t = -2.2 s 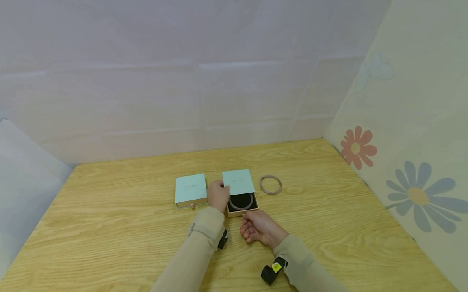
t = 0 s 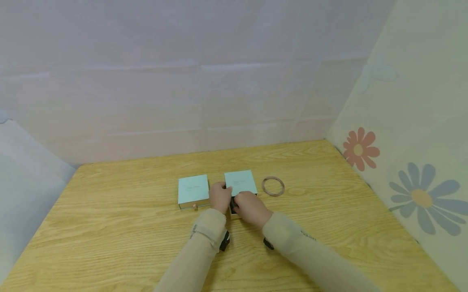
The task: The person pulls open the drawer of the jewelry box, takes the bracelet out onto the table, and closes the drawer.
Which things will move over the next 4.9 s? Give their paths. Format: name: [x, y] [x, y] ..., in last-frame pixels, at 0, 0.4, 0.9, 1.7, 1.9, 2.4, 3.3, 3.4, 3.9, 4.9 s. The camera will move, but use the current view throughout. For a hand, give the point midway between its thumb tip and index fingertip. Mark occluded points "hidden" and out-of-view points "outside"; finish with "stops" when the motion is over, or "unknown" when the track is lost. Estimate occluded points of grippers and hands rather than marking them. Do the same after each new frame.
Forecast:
mauve bangle bracelet: [237, 202] [237, 202] [241, 200] [245, 201] [246, 200] [250, 197] [263, 195] [265, 194] [272, 192] [284, 189]
right hand: [241, 211] [243, 208] [250, 209] [251, 206] [250, 205] [256, 194] [276, 187] [278, 186] [286, 185] [299, 184]

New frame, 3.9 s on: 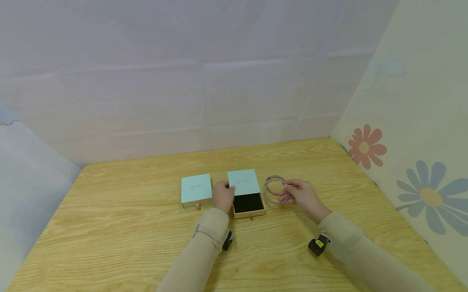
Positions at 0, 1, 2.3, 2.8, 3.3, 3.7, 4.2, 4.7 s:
mauve bangle bracelet: [275, 191] [288, 188] [300, 183] stops
right hand: [289, 184] [303, 183] [315, 181] [316, 180] [314, 179] [312, 184] [312, 188] [312, 189]

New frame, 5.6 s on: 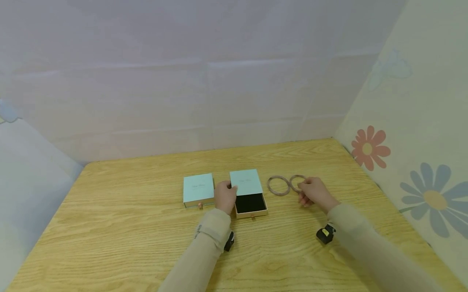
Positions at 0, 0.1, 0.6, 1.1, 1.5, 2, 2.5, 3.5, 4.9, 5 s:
right hand: [303, 189] [301, 189] [291, 192] [281, 199] [275, 206] [269, 214] [258, 223] [255, 222] stops

